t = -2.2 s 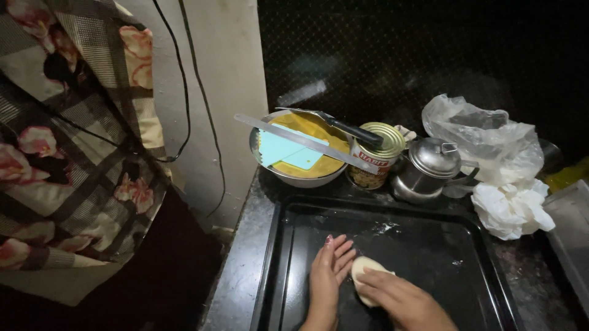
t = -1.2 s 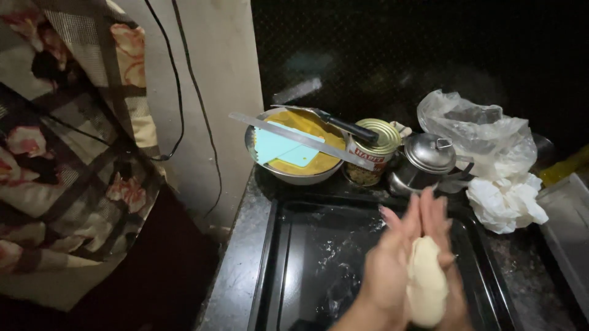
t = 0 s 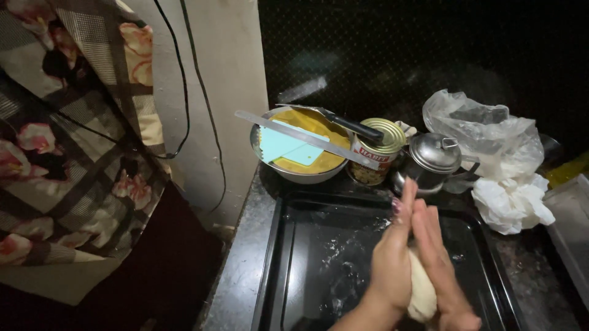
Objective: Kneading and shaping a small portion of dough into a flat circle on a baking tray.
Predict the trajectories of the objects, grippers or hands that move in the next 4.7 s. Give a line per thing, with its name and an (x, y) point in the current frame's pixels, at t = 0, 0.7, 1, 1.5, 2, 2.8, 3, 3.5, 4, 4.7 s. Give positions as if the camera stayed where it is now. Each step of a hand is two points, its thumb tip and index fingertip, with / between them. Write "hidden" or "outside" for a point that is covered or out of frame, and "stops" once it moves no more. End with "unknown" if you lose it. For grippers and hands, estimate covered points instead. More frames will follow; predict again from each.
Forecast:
pale piece of dough: (420, 285) (416, 278) (431, 273) (398, 297) (423, 278) (406, 265) (393, 248) (381, 254) stops
left hand: (399, 210)/(411, 184) (376, 205)/(412, 186) (389, 224)/(419, 212) (359, 217)/(388, 203) (388, 229)/(409, 227) (361, 219)/(405, 230) (384, 213)/(388, 217) (374, 220)/(366, 213) (392, 214)/(386, 209) (346, 225)/(341, 219)
right hand: (483, 319)/(420, 215) (443, 267)/(439, 206) (442, 228)/(435, 194) (416, 239)/(396, 226) (430, 249)/(427, 191) (431, 213)/(424, 185) (500, 126)/(493, 113) (487, 155)/(483, 152) (487, 160)/(476, 156) (479, 165)/(471, 166)

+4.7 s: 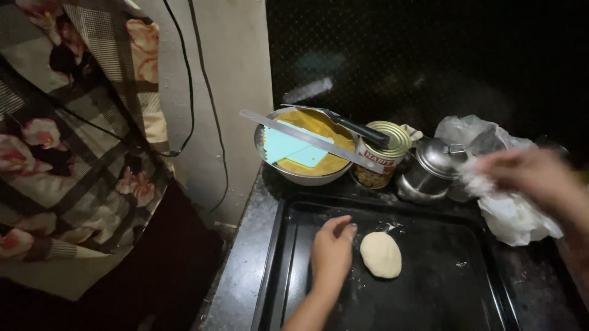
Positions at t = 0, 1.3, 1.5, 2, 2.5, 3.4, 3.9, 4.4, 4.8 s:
pale piece of dough: (381, 255) (378, 257) (375, 261) (383, 270) (383, 270) (383, 270) (383, 270) (383, 270) (388, 274)
left hand: (352, 226)/(347, 220) (335, 259)/(331, 226) (335, 258)/(330, 226) (335, 259)/(330, 230) (354, 223)/(348, 204) (358, 242)/(354, 227) (355, 241)/(351, 227) (348, 242)/(348, 230) (348, 242)/(346, 229)
right hand: (488, 169)/(480, 170) (391, 265)/(389, 237) (374, 261)/(393, 238) (507, 163)/(507, 159) (492, 146)/(475, 146) (476, 164)/(477, 162) (509, 142)/(504, 143) (408, 257)/(405, 245) (383, 296)/(400, 265)

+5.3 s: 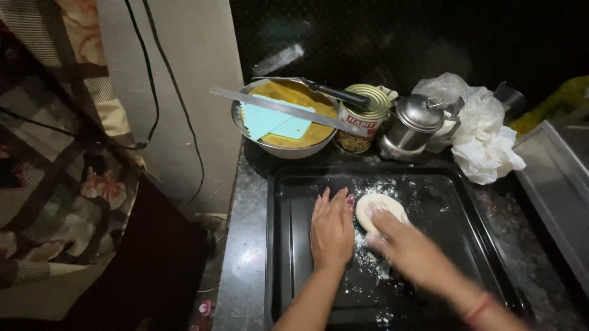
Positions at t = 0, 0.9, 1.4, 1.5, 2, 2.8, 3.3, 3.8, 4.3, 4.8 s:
pale piece of dough: (379, 213) (370, 217) (372, 220) (379, 228) (368, 220) (381, 228) (380, 226) (380, 237) (384, 219) (374, 217)
left hand: (346, 202)/(344, 190) (346, 201)/(344, 191) (346, 201)/(343, 191) (346, 203)/(344, 191) (347, 200)/(345, 190) (413, 237)/(374, 198) (406, 242)/(368, 203) (342, 201)/(355, 187) (324, 198)/(340, 187) (319, 199)/(336, 188)
right hand: (370, 240)/(375, 204) (374, 216)/(379, 192) (370, 221)/(368, 196) (377, 221)/(395, 206) (372, 222)/(383, 197) (387, 237)/(383, 205) (379, 234)/(375, 202) (386, 231)/(394, 212) (391, 218)/(402, 193) (402, 243)/(394, 229)

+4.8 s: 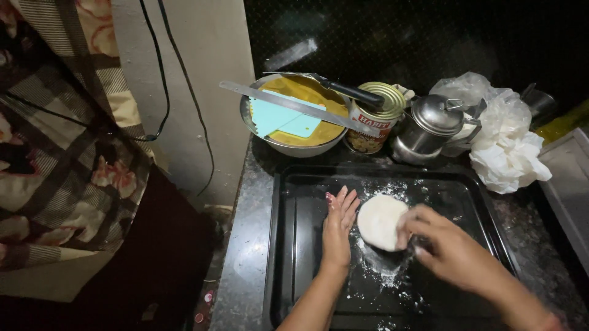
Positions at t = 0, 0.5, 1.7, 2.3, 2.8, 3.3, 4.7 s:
pale piece of dough: (384, 222) (387, 221) (387, 240) (386, 222) (386, 225) (385, 227) (385, 216)
left hand: (327, 199)/(345, 187) (352, 205)/(360, 191) (353, 204)/(359, 187) (359, 208)/(364, 191) (401, 229)/(376, 194) (364, 202)/(372, 186) (361, 214)/(353, 191)
right hand: (411, 249)/(404, 235) (390, 238)/(381, 211) (389, 231)/(394, 220) (377, 240)/(380, 203) (391, 249)/(388, 213) (392, 220)/(405, 195) (370, 246)/(379, 203)

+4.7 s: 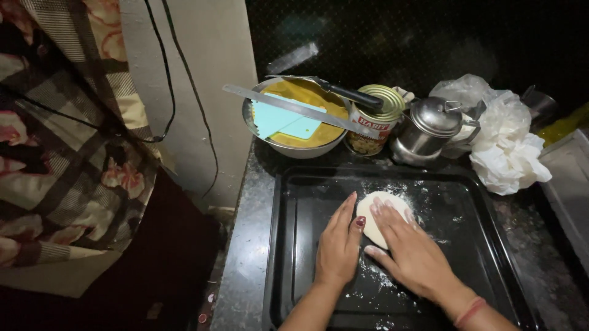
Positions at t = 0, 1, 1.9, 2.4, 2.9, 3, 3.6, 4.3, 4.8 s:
pale piece of dough: (383, 219) (387, 238) (385, 222) (389, 232) (388, 221) (387, 220) (390, 224) (389, 225) (386, 229)
right hand: (369, 249)/(377, 206) (374, 241)/(371, 209) (373, 242)/(378, 202) (391, 226)/(396, 215) (374, 243)/(380, 205) (374, 241)/(378, 204) (377, 271)/(373, 229) (369, 254)/(370, 212) (371, 230)/(388, 198)

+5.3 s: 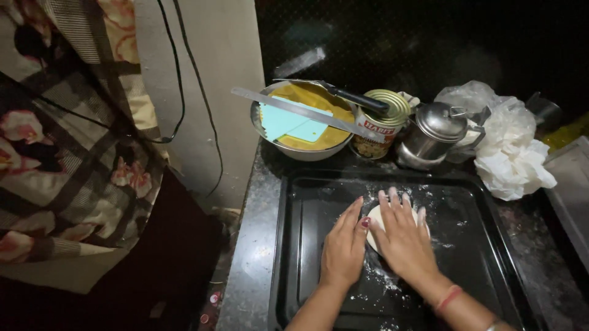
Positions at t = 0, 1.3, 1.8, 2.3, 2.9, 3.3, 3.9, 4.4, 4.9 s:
right hand: (375, 222)/(388, 193) (375, 212)/(384, 184) (374, 223)/(374, 190) (365, 235)/(359, 204) (371, 216)/(379, 188) (364, 226)/(363, 196) (374, 211)/(382, 184) (368, 228)/(363, 194) (373, 231)/(365, 198)

